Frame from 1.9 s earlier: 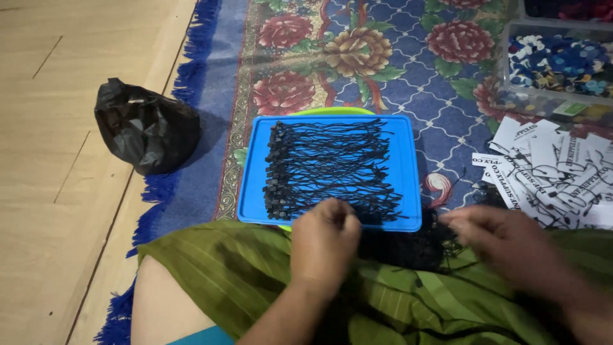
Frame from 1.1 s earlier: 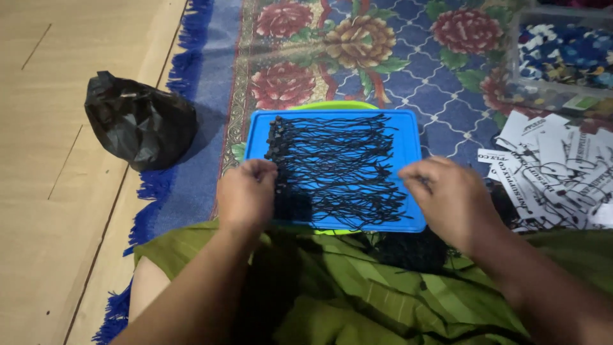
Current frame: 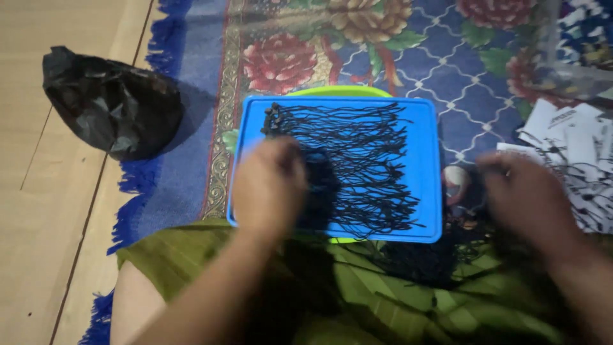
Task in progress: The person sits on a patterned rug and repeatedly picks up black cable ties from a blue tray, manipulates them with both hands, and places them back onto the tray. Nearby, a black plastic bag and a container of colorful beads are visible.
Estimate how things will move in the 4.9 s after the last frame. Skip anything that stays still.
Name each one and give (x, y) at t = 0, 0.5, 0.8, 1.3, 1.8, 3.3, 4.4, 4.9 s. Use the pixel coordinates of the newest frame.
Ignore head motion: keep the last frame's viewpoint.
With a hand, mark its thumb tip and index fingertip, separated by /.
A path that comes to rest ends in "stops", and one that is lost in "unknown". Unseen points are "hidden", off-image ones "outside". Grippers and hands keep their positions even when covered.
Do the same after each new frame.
black string tag fastener: hidden hidden hidden (493, 282) (494, 322) (453, 274) (346, 111) (347, 101)
left hand: (293, 160)/(295, 152) (469, 325)/(463, 303) outside/(477, 286) (452, 311)/(446, 311) outside/(510, 338) (428, 288)/(433, 292) (279, 108)/(279, 105) (278, 107)/(277, 104)
right hand: (489, 172)/(484, 168) (477, 310)/(475, 318) (508, 305)/(510, 322) (541, 257)/(533, 275) (502, 319)/(502, 339) (490, 284)/(469, 288) (417, 119)/(415, 114) (425, 111)/(421, 100)

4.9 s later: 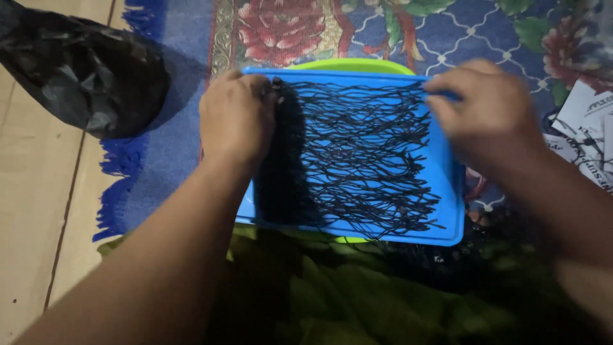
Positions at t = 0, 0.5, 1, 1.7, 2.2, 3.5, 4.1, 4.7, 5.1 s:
black string tag fastener: hidden hidden hidden hidden hidden outside (470, 301) (516, 339) (516, 335)
left hand: (270, 97)/(268, 93) (440, 293)/(442, 284) outside (460, 344)/outside outside outside outside outside outside
right hand: (439, 103)/(434, 90) (464, 284)/(463, 284) (552, 305)/(535, 312) (574, 308)/(552, 317) outside/(477, 310) (518, 320)/(499, 317) (540, 290)/(517, 278) (503, 323)/(480, 339) (526, 340)/(463, 302)

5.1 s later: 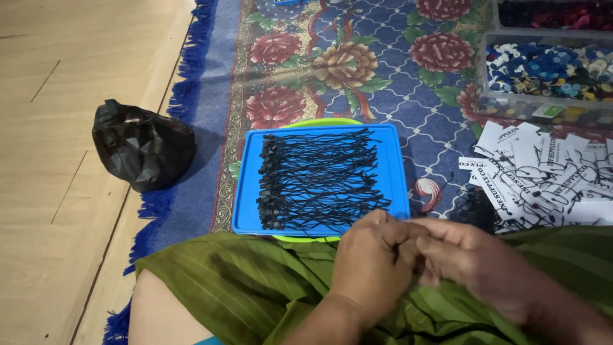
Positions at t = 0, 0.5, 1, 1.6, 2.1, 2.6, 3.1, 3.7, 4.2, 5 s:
black string tag fastener: (412, 243) (383, 211) (333, 175) (312, 158) hidden hidden hidden hidden hidden hidden
black string tag fastener: hidden hidden hidden hidden hidden hidden (439, 246) (424, 262) (436, 258) (395, 211)
left hand: (410, 246)/(420, 243) (328, 213)/(332, 209) (271, 175)/(273, 175) (261, 161)/(264, 161) (334, 200)/(334, 199) (426, 280)/(430, 280) (409, 264)/(405, 271) (412, 260)/(421, 259) (428, 272)/(427, 274) (332, 203)/(334, 197)
right hand: (421, 249)/(388, 238) (450, 221)/(444, 224) (396, 184)/(394, 174) (364, 161)/(358, 158) (419, 255)/(417, 241) (444, 270)/(432, 290) (477, 236)/(464, 240) (434, 270)/(433, 279) (443, 265)/(448, 279) (466, 227)/(458, 232)

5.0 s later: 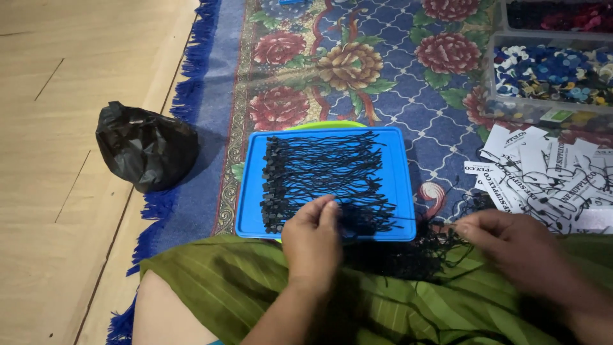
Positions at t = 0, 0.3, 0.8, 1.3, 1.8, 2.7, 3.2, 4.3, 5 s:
black string tag fastener: (395, 217) (367, 210) (321, 173) hidden hidden hidden hidden hidden hidden
black string tag fastener: hidden hidden hidden hidden hidden (426, 278) (424, 269) (430, 268) (346, 200)
left hand: (332, 208)/(334, 202) (305, 208)/(304, 204) (267, 174)/(266, 178) (269, 168)/(261, 170) (393, 270)/(397, 267) (442, 298)/(444, 294) (420, 278)/(416, 285) (428, 278)/(427, 275) (291, 199)/(289, 194)
right hand: (466, 232)/(458, 237) (440, 226)/(429, 217) (377, 176)/(377, 177) (397, 173)/(387, 163) (417, 276)/(419, 277) (447, 274)/(429, 277) (478, 287)/(433, 250) (442, 272)/(436, 285) (412, 209)/(409, 207)

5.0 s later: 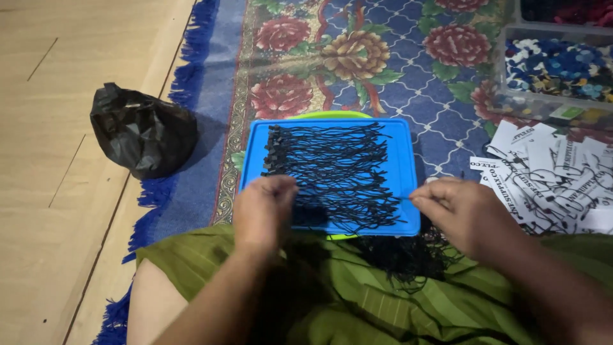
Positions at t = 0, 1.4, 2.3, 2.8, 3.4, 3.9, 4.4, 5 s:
black string tag fastener: hidden hidden (441, 268) (441, 266) (395, 213) (363, 164) (328, 117) hidden
left hand: (293, 191)/(290, 186) (315, 150)/(317, 149) (438, 276)/(429, 277) (422, 285)/(435, 280) (328, 215)/(330, 209) (299, 164)/(301, 160) (274, 117)/(277, 120) (302, 143)/(304, 135)
right hand: (418, 205)/(415, 203) (440, 180)/(439, 187) (447, 268)/(448, 282) (440, 293)/(418, 278) (474, 226)/(462, 227) (435, 178)/(433, 177) (386, 126)/(383, 123) (442, 154)/(438, 145)

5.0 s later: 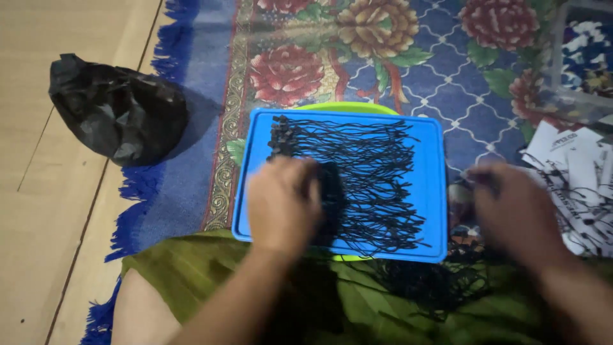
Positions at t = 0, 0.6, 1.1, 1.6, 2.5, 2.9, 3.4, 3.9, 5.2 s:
black string tag fastener: hidden hidden (483, 334) (524, 341) (467, 284) (481, 317) outside (516, 334) (421, 249)
left hand: (311, 181)/(314, 171) outside/(475, 339) outside outside (438, 272)/(444, 277) (468, 339)/(454, 331) outside outside (353, 248)/(355, 248)
right hand: (479, 190)/(472, 176) (462, 329)/(458, 340) (489, 328)/(473, 324) outside/(469, 341) (507, 315)/(492, 304) (511, 325)/(502, 330) (498, 341)/outside (523, 338)/(468, 304) (513, 266)/(489, 260)

